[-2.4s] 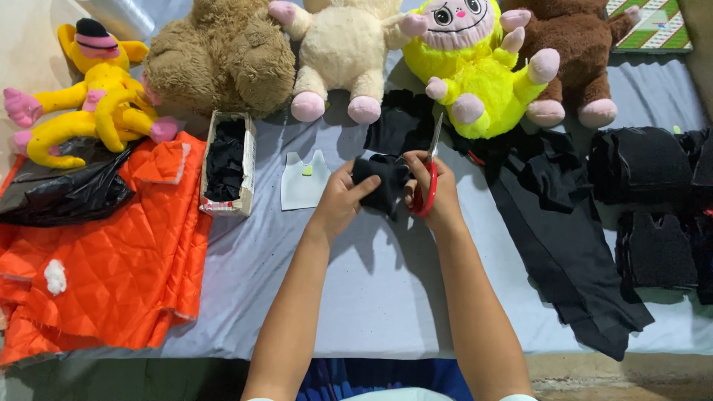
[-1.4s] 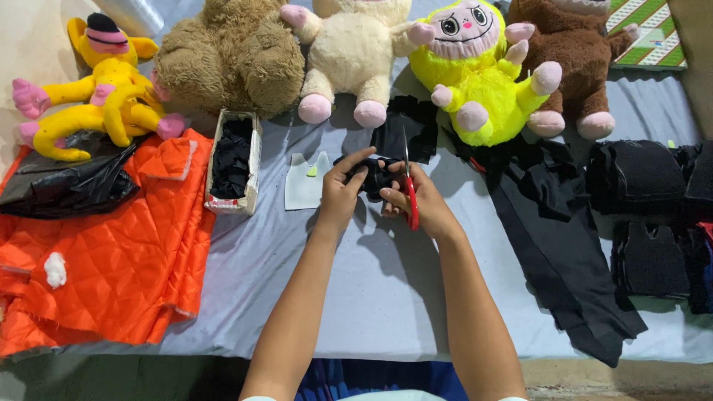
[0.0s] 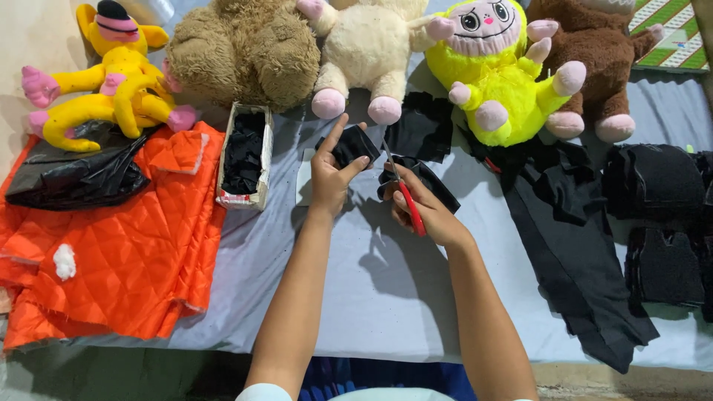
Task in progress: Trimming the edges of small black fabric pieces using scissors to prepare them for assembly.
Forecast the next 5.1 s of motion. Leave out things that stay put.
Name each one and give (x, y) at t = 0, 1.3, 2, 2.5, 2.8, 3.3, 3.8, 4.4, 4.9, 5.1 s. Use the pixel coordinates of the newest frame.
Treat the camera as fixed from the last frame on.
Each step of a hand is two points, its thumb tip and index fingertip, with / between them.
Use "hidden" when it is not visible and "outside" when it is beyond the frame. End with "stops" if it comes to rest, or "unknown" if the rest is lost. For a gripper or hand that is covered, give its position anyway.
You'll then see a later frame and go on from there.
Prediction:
small black fabric piece: (377, 163) (381, 162) (381, 162) (381, 162) (380, 162) (380, 161) (379, 160) (384, 164) (389, 168) (390, 168)
left hand: (370, 158)/(346, 114) (375, 166)/(357, 116) (376, 170)/(361, 117) (377, 169)/(360, 117) (376, 168)/(359, 115) (376, 168)/(357, 115) (376, 166)/(354, 114) (385, 177)/(366, 119) (400, 184)/(380, 125) (400, 183)/(379, 123)
right hand: (394, 193)/(382, 163) (386, 208)/(371, 179) (386, 203)/(372, 177) (385, 203)/(373, 175) (384, 205)/(372, 177) (383, 207)/(371, 177) (386, 203)/(373, 175) (399, 199)/(373, 199) (391, 195)/(388, 202) (391, 194)/(389, 202)

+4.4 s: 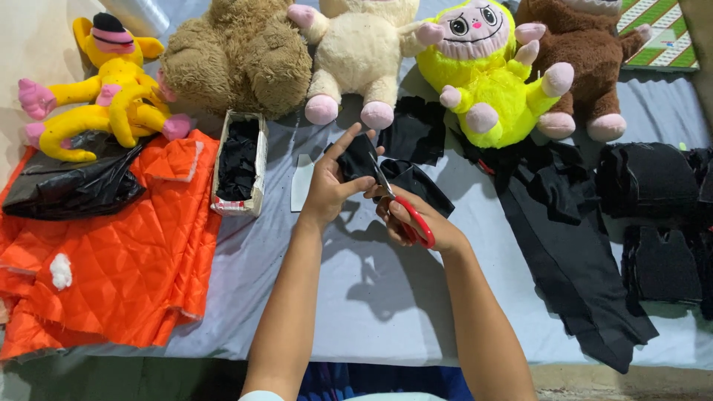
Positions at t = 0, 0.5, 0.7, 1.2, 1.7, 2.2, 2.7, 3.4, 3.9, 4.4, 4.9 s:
red-handled scissors: (393, 197) (397, 194) (398, 194) (397, 194) (397, 195) (397, 197) (401, 196) (427, 172) (428, 183) (403, 205) (400, 198)
small black fabric piece: (377, 168) (382, 172) (382, 172) (381, 173) (380, 172) (378, 173) (378, 172) (389, 177) (376, 174) (376, 173) (383, 176)
left hand: (378, 181)/(358, 124) (392, 188)/(371, 130) (392, 187)/(370, 128) (390, 189)/(368, 128) (386, 192)/(368, 129) (382, 195)/(367, 131) (377, 189)/(361, 131) (395, 178)/(393, 150) (357, 155)/(360, 139) (369, 166)/(357, 131) (382, 173)/(365, 131)
right hand: (392, 202)/(366, 203) (384, 199)/(382, 206) (385, 198)/(383, 206) (384, 198)/(382, 207) (382, 201)/(379, 207) (382, 202)/(378, 209) (386, 198)/(384, 210) (404, 180)/(410, 173) (413, 176)/(408, 193) (391, 202)/(384, 223) (382, 197)/(386, 214)

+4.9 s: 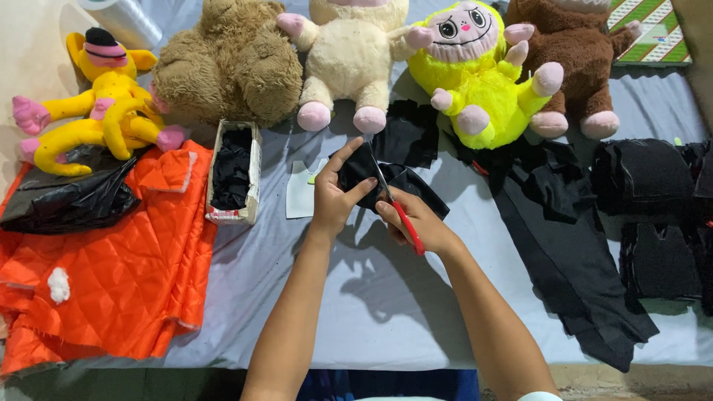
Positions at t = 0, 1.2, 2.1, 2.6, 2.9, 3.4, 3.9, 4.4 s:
red-handled scissors: (394, 203) (394, 201) (415, 189) (429, 179) (417, 187) (401, 198) stops
left hand: (375, 177)/(358, 137) (379, 180)/(358, 138) (375, 179)/(354, 137) (394, 190)/(390, 159) (366, 171)/(368, 156) (378, 179)/(366, 143) (382, 182)/(366, 143) (382, 184)/(365, 141)
right hand: (376, 202)/(381, 218) (376, 199)/(384, 217) (399, 185)/(395, 201) (403, 184)/(404, 180) (398, 187)/(395, 190) (382, 198)/(384, 211) stops

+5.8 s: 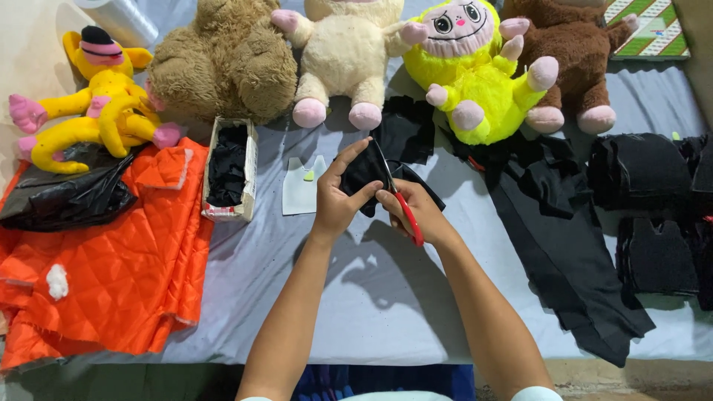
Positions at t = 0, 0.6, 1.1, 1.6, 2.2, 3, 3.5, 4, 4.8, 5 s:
red-handled scissors: (396, 193) (398, 192) (398, 192) (399, 194) (412, 183) (458, 160) stops
small black fabric piece: (374, 177) (373, 177) (377, 179) (376, 181) (374, 183) (405, 184) stops
tiny black fabric scrap: hidden hidden hidden hidden hidden hidden hidden (375, 176) (291, 146) hidden
left hand: (382, 181)/(364, 140) (379, 181)/(361, 139) (386, 188)/(371, 143) (387, 189)/(374, 146) (387, 187)/(372, 144) (358, 179)/(358, 172) (357, 166)/(361, 166) (375, 176)/(380, 176) (283, 140)/(288, 142) (221, 132)/(222, 125)
right hand: (377, 192)/(386, 207) (377, 188)/(388, 209) (377, 189)/(388, 210) (379, 189)/(391, 212) (389, 177)/(392, 192) (443, 166)/(443, 156) stops

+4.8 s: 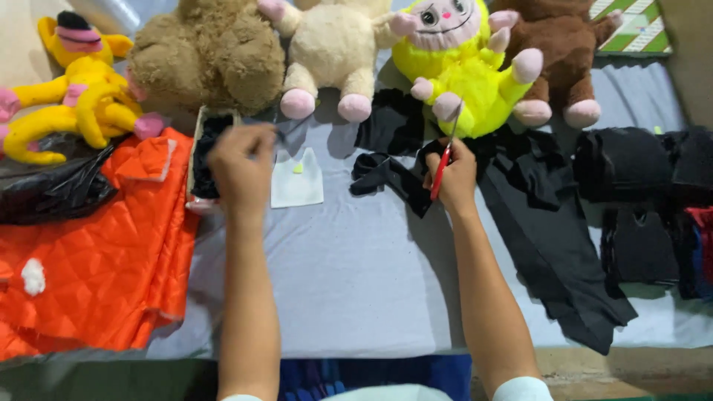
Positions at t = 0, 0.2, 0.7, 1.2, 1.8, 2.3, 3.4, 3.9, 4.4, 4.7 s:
red-handled scissors: (447, 151) (446, 151) (427, 174) (415, 170) (418, 168) (414, 166) (411, 168) (402, 194) (392, 206) (390, 206)
small black fabric piece: (394, 176) (394, 176) (394, 190) (376, 185) (374, 180) (378, 181) (365, 168) stops
left hand: (270, 131)/(275, 133) (205, 122)/(206, 115) (378, 181)/(388, 156) (370, 178)/(381, 182) (361, 170)/(362, 145) (369, 181)/(386, 175) (363, 174)/(357, 152) (354, 174)/(347, 144) (355, 183)/(348, 142) (359, 189)/(356, 144)
right hand: (431, 159)/(431, 147) (430, 158)/(430, 147) (408, 190)/(402, 181) (393, 175)/(392, 173) (395, 177)/(397, 170) (394, 175)/(395, 171) (390, 164)/(388, 173) (383, 204)/(393, 209) (379, 218)/(390, 227) (376, 218)/(389, 228)

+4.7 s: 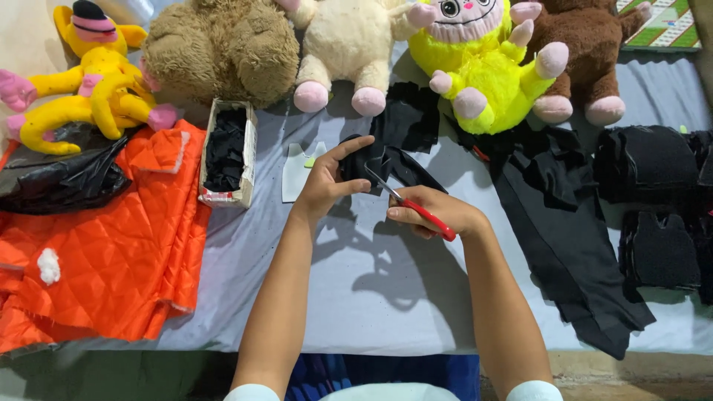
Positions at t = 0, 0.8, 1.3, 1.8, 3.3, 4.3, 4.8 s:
red-handled scissors: (402, 202) (402, 203) (400, 203) (400, 200) (386, 198) (397, 182) (423, 151)
left hand: (371, 184)/(369, 138) (375, 192)/(374, 143) (373, 189)/(370, 139) (369, 181)/(363, 130) (368, 175)/(351, 122) (368, 170)/(346, 122) (379, 169)/(362, 121)
right hand: (388, 214)/(400, 224) (384, 216)/(399, 226) (384, 217)/(400, 227) (380, 213)/(396, 224) (368, 204)/(381, 217) (377, 175)/(372, 188) (396, 169)/(391, 161)

